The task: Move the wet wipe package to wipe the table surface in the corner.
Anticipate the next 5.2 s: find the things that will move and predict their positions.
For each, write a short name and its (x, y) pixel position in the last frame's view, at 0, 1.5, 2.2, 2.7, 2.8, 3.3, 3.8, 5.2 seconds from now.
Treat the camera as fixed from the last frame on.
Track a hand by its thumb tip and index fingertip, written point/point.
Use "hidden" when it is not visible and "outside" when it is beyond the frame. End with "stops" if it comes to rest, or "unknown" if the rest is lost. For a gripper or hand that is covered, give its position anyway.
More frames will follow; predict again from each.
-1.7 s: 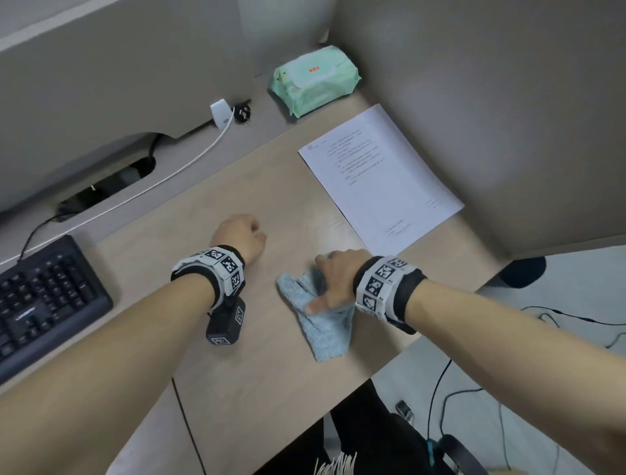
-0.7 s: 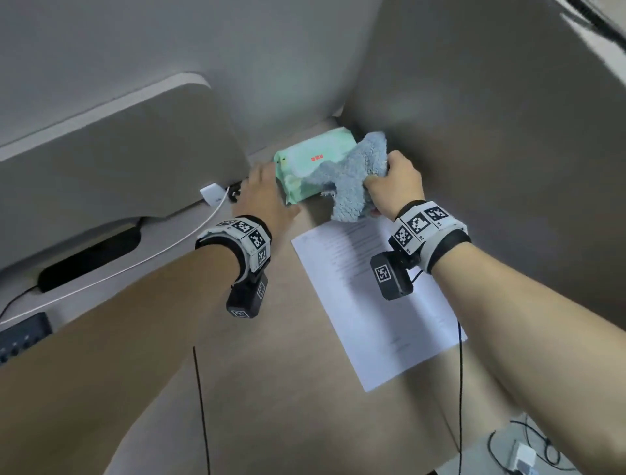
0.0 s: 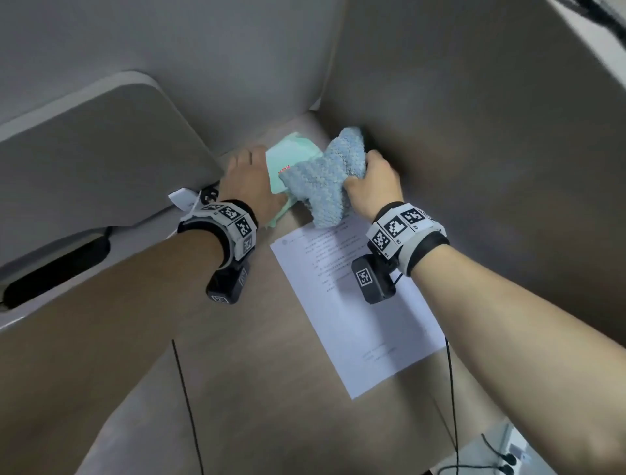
light blue cleaning cloth: (328, 178) (245, 183) (326, 168) (322, 156) (324, 152) (349, 153) (323, 161) (249, 271)
green wet wipe package: (291, 166) (206, 250) (209, 249) (235, 224) (253, 215) (299, 161) (294, 165) (318, 148)
left hand: (287, 196)/(262, 159) (204, 282)/(168, 251) (203, 280)/(169, 252) (223, 260)/(191, 230) (238, 250)/(208, 218) (290, 188)/(264, 148) (275, 195)/(259, 152) (113, 358)/(110, 314)
right hand: (352, 179)/(355, 172) (259, 232)/(243, 197) (317, 201)/(330, 175) (323, 184)/(326, 169) (332, 165)/(331, 160) (361, 169)/(350, 163) (334, 178)/(325, 164) (241, 322)/(238, 280)

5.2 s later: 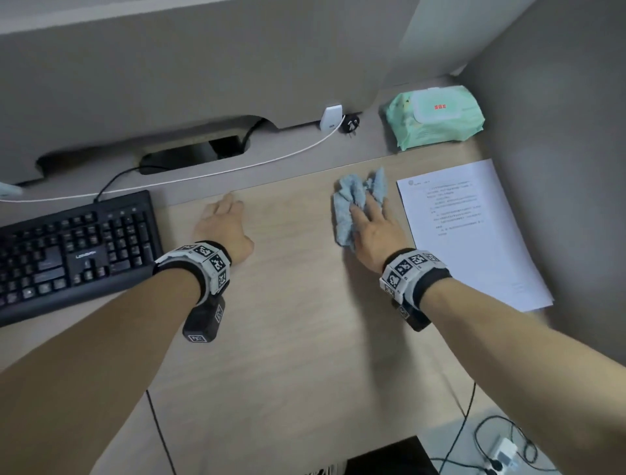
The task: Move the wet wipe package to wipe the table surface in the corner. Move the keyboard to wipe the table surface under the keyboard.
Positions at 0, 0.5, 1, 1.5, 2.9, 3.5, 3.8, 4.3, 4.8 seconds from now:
light blue cleaning cloth: (356, 204) (346, 228) (351, 229) (319, 188) (221, 312) (231, 320) stops
black keyboard: (64, 258) (64, 258) (64, 258) (64, 258) (64, 258) (109, 245) (105, 248) (172, 232) (352, 206)
left hand: (241, 238)/(240, 201) (238, 240)/(240, 203) (237, 242)/(238, 201) (177, 238)/(173, 228) (124, 246)/(134, 227) outside outside outside (256, 194)/(230, 210)
right hand: (351, 241)/(353, 205) (355, 273)/(348, 232) (344, 270)/(347, 235) (302, 224)/(313, 194) (184, 317)/(196, 267) (128, 227)/(163, 225) (122, 225)/(152, 224) (226, 196)/(249, 210) (464, 172)/(477, 192)

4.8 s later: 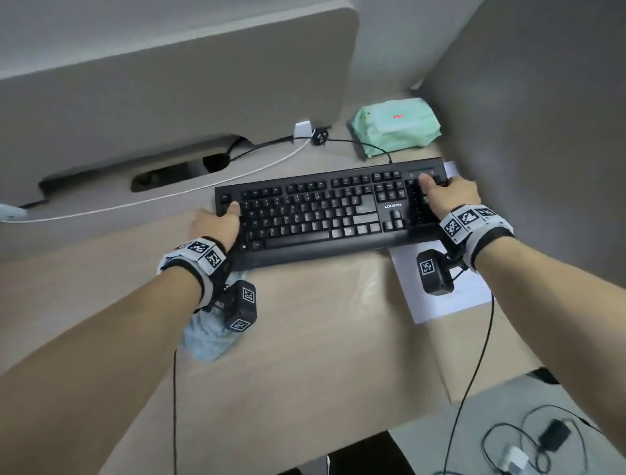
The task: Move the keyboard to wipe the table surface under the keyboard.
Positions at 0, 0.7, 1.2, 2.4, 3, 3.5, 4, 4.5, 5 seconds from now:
light blue cleaning cloth: (209, 328) (209, 328) (209, 328) (218, 229) (216, 203) (223, 190) (109, 267) (44, 287) (31, 249)
black keyboard: (331, 213) (358, 214) (385, 207) stops
left hand: (234, 203)/(213, 219) (284, 213)/(271, 235) (197, 245)/(191, 252) (108, 320)/(101, 288) (105, 318)/(100, 290) (106, 312)/(103, 287) (83, 331)/(91, 298) outside outside
right hand: (421, 172)/(439, 191) (440, 179)/(462, 184) (301, 215)/(314, 208) (211, 271)/(221, 245) (228, 231)/(228, 198) (226, 215)/(230, 188) (132, 291)/(106, 266) (53, 315)/(44, 283) (41, 278)/(34, 242)

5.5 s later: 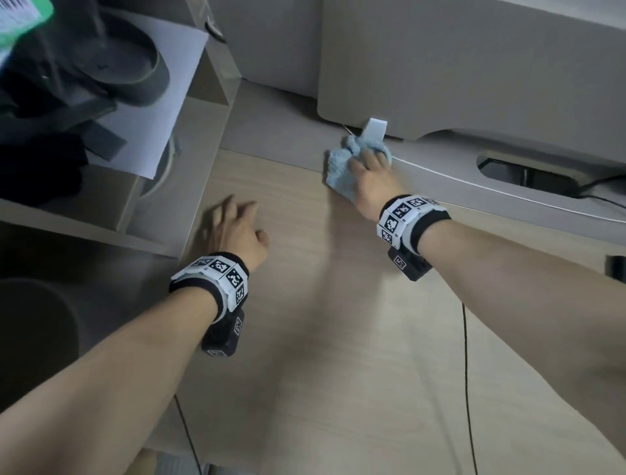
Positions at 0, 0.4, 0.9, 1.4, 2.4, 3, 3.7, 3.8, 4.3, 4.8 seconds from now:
light blue cleaning cloth: (352, 166) (289, 141) (235, 139) (306, 175) (527, 262) (562, 294) (447, 285) (386, 297) (336, 284) (299, 278)
left hand: (258, 232)/(254, 202) (258, 240)/(255, 202) (260, 242)/(256, 207) (262, 233)/(255, 201) (349, 268)/(342, 237) (354, 278)/(350, 244) (282, 305)/(270, 272) (262, 315)/(252, 282) (246, 328)/(241, 287) (229, 332)/(226, 289)
right hand: (355, 197)/(352, 166) (294, 167)/(288, 145) (246, 161)/(233, 139) (318, 206)/(306, 173) (504, 293)/(524, 259) (536, 327)/(561, 288) (432, 325)/(446, 278) (387, 338)/(381, 288) (343, 322)/(329, 276) (318, 312)/(292, 270)

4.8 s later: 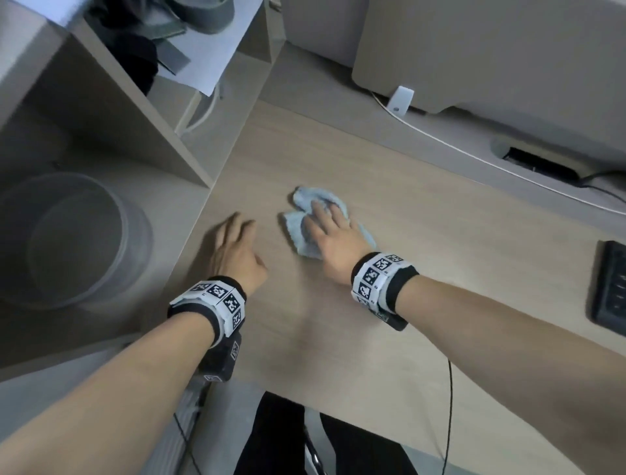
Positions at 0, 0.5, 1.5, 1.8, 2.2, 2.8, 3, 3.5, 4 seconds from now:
light blue cleaning cloth: (317, 221) (256, 161) (315, 145) (253, 227) (327, 118) (289, 197) (214, 232) (389, 275) (307, 307)
left hand: (250, 256)/(251, 220) (198, 273)/(191, 235) (197, 274)/(193, 235) (196, 272)/(192, 235) (199, 275)/(194, 237) (183, 299)/(178, 270) (166, 320)/(168, 295) (223, 305)/(220, 264) (225, 307)/(226, 269)
right hand: (330, 254)/(312, 214) (277, 195)/(259, 164) (324, 175)/(316, 146) (291, 248)/(263, 223) (331, 153)/(327, 121) (305, 222)/(290, 192) (242, 250)/(222, 218) (393, 291)/(390, 259) (313, 320)/(308, 286)

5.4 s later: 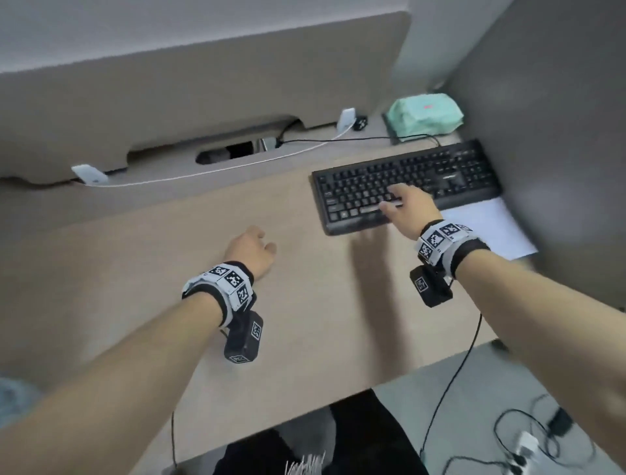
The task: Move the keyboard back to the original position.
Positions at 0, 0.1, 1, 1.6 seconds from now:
black keyboard: (406, 186) (406, 186) (369, 201) (256, 224)
left hand: (273, 244)/(263, 237) (320, 221)/(305, 215) (334, 180)/(305, 196) (158, 201)/(147, 238)
right hand: (381, 203)/(390, 193) (434, 189)/(444, 184) (465, 160)/(486, 162) (327, 183)/(357, 182)

